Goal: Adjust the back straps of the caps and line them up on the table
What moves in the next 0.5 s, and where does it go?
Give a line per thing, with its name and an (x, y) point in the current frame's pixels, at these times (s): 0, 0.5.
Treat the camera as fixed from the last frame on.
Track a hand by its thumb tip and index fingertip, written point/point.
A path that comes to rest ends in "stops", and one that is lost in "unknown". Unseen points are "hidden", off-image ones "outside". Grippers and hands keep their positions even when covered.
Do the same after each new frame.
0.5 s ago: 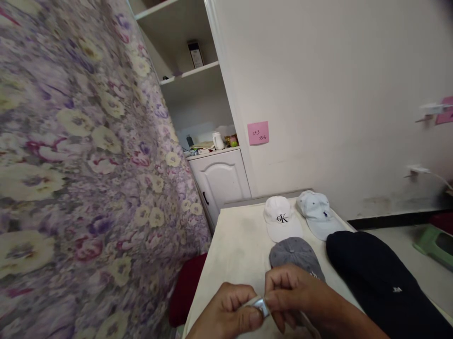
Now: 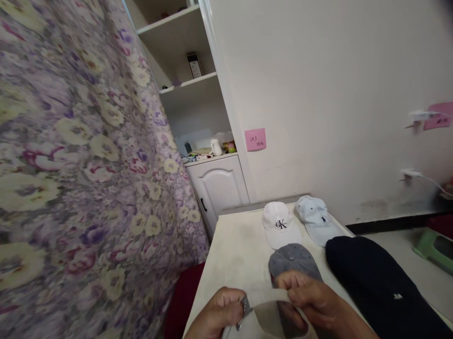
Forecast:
beige cap: (263, 325) (248, 299)
left hand: (239, 308)/(242, 322) (223, 286)/(230, 278)
right hand: (288, 297)/(287, 308) (259, 268)/(266, 283)

